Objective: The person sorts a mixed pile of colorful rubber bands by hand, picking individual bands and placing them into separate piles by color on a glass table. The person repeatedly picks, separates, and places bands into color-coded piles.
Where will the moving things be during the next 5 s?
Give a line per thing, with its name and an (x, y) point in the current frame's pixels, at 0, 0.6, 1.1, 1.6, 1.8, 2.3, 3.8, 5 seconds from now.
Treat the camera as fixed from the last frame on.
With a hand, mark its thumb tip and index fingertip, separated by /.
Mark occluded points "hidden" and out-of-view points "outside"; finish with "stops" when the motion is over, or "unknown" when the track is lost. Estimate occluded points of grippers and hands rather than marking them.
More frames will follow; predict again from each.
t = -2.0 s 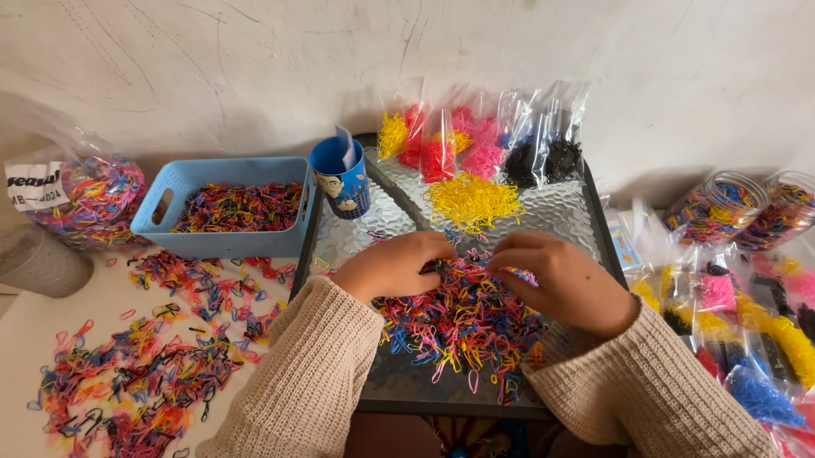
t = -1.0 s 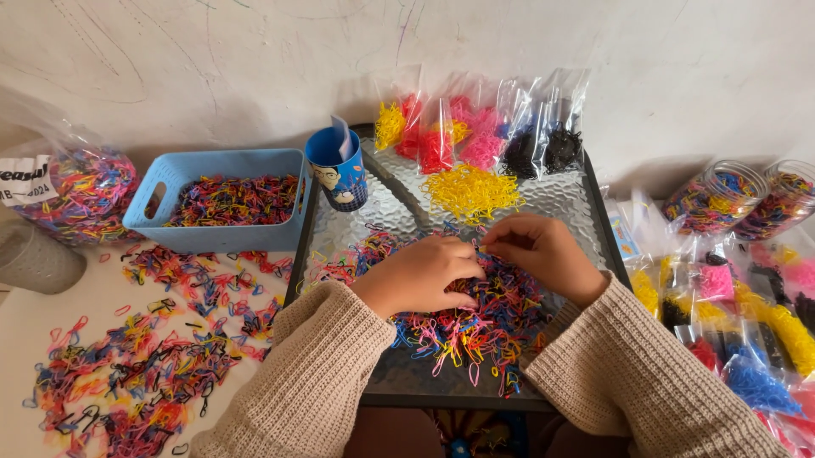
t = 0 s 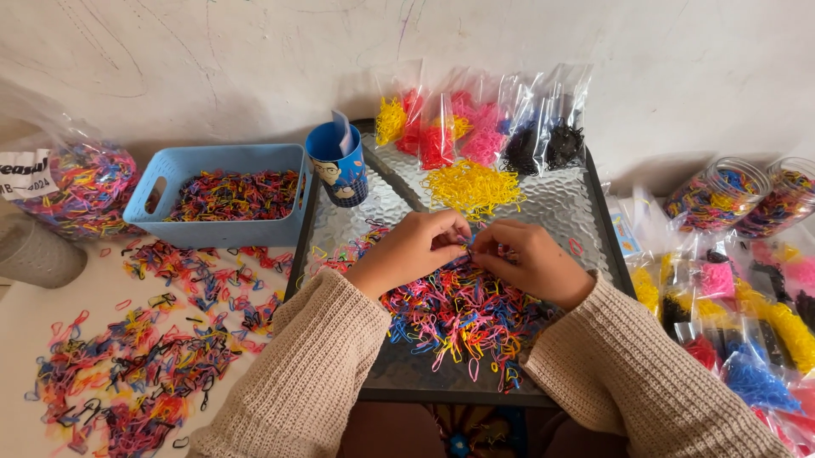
yellow rubber band: hidden hidden hidden (476, 279) (483, 259) (491, 260) (495, 258) (491, 245)
left hand: (463, 249)/(467, 235) (442, 246)/(449, 251) (457, 289)/(460, 268) (456, 282)/(454, 275) (453, 285)/(445, 279) (452, 272)/(442, 274) (482, 267)/(485, 254) (485, 258)/(483, 248)
right hand: (473, 257)/(473, 249) (492, 248)/(477, 245) (489, 252)/(483, 248) (480, 284)/(476, 280) (488, 264)/(476, 264) (500, 254)/(484, 252) (500, 262)/(499, 253) (505, 240)/(494, 234)

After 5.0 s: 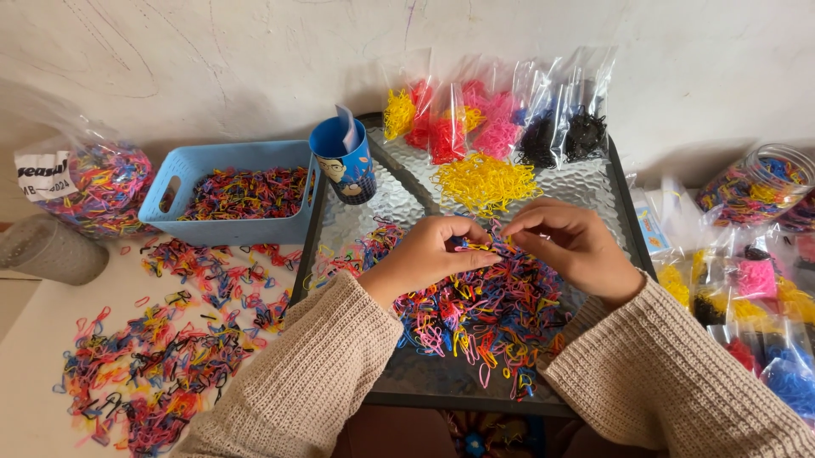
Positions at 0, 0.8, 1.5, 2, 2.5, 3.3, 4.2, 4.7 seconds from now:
yellow rubber band: (502, 242) (491, 236) (467, 250) (484, 234) (488, 230) (493, 235) (514, 189) hidden
left hand: (495, 256)/(494, 245) (491, 259)/(490, 246) (487, 263)/(489, 241) (487, 261)/(484, 252) (486, 234)/(484, 258) (486, 228)/(476, 258) (479, 240)/(485, 248) (473, 240)/(480, 235)
right hand: (516, 237)/(505, 230) (511, 224)/(500, 220) (477, 256)/(465, 243) (499, 235)/(491, 232) (502, 234)/(495, 229) (511, 240)/(501, 225) (517, 202)/(512, 173) (544, 215)/(515, 215)

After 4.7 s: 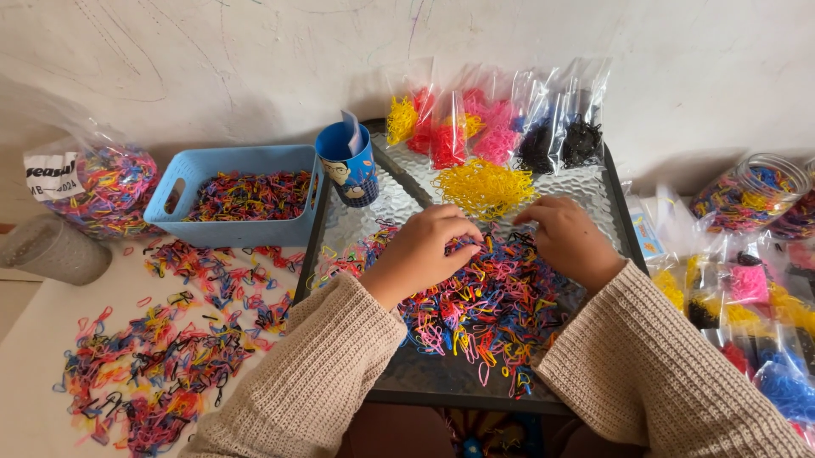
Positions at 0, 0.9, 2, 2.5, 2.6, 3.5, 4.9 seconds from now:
pile of mixed colorful rubber bands: (476, 299) (476, 299) (462, 293) (461, 288) (460, 289) (444, 272) (462, 285)
left hand: (474, 243)/(481, 238) (448, 239)/(458, 241) (436, 215)/(445, 209) (442, 214)/(450, 212) (447, 215)/(453, 216) (464, 208)/(454, 230) (487, 253)/(492, 208)
right hand: (543, 220)/(514, 220) (514, 230)/(487, 231) (478, 263)/(466, 255) (493, 256)/(465, 245) (497, 256)/(461, 242) (473, 288)/(456, 277) (480, 222)/(467, 212)

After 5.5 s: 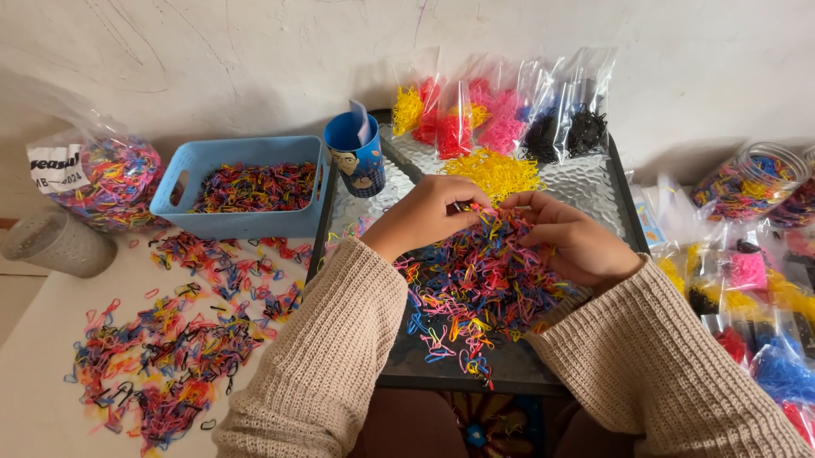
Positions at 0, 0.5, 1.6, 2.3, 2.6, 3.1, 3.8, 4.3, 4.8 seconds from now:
yellow rubber band: (488, 211) (481, 228) (511, 222) (512, 214) (507, 214) (504, 212) (476, 193) hidden hidden
left hand: (481, 216)/(493, 209) (478, 224)/(487, 226) (519, 249)/(514, 246) (502, 214)/(506, 218) (503, 216)/(508, 220) (499, 216)/(501, 212) (474, 198)/(483, 186) (483, 216)/(485, 208) (489, 239)/(493, 233)
right hand: (522, 239)/(503, 211) (521, 227)/(502, 226) (524, 215)/(514, 211) (516, 217)/(511, 214) (508, 230)/(504, 218) (536, 220)/(527, 216) (524, 233)/(538, 242) (504, 237)/(506, 238) (522, 215)/(520, 222)

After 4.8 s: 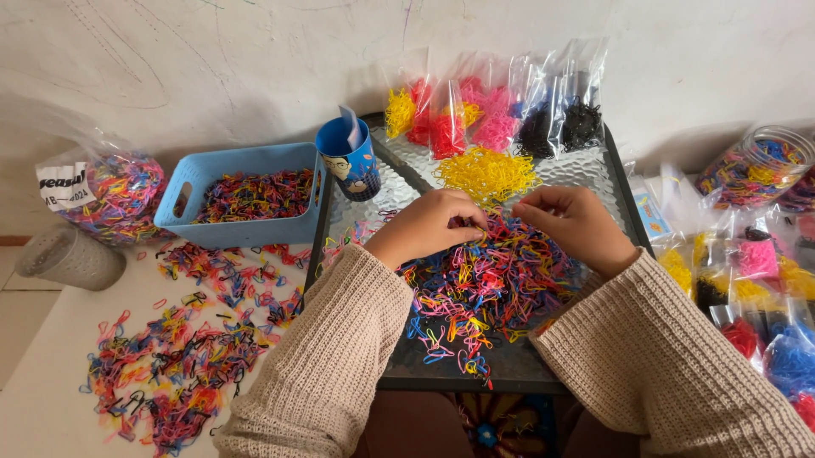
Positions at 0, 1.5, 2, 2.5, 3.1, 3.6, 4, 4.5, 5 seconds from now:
yellow rubber band: hidden (476, 232) (491, 208) hidden hidden hidden hidden hidden hidden
yellow rubber band: hidden hidden hidden hidden (459, 245) (475, 232) (487, 198) hidden hidden
left hand: (483, 234)/(488, 227) (465, 230)/(472, 223) (460, 227)/(464, 228) (446, 263)/(457, 247) (453, 256)/(460, 243) (466, 246)/(466, 241) (455, 237)/(452, 238) (455, 217)/(448, 224) (453, 218)/(450, 224)
right hand: (516, 208)/(515, 216) (484, 240)/(486, 230) (495, 216)/(500, 211) (450, 281)/(448, 256) (472, 239)/(468, 233) (486, 237)/(481, 221) (487, 210)/(486, 193) (459, 283)/(464, 277) (480, 245)/(473, 246)

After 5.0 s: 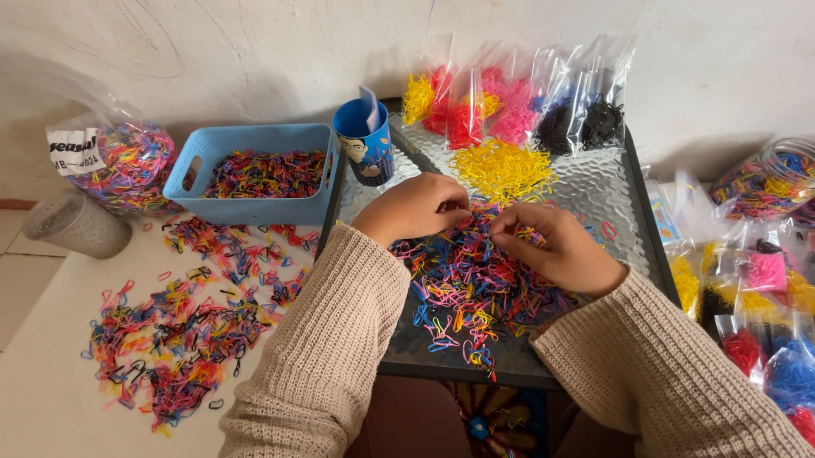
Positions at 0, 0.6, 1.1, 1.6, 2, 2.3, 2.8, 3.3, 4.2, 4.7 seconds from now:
pile of mixed colorful rubber bands: (476, 272) (476, 272) (494, 272) stops
left hand: (470, 210)/(466, 216) (473, 210)/(473, 207) (489, 288)/(516, 234) (458, 228)/(478, 227) (469, 230)/(494, 199) (474, 216)/(482, 200) (467, 215)/(476, 200) (461, 215)/(475, 201) (450, 196)/(459, 191) (448, 193)/(445, 206)
right hand: (498, 239)/(491, 240) (504, 238)/(501, 237) (514, 316)/(514, 233) (551, 231)/(552, 211) (562, 224)/(552, 215) (552, 193)/(553, 181) (539, 190)/(539, 185) (536, 192)/(539, 186) (544, 205)/(532, 202) (551, 191)/(518, 187)

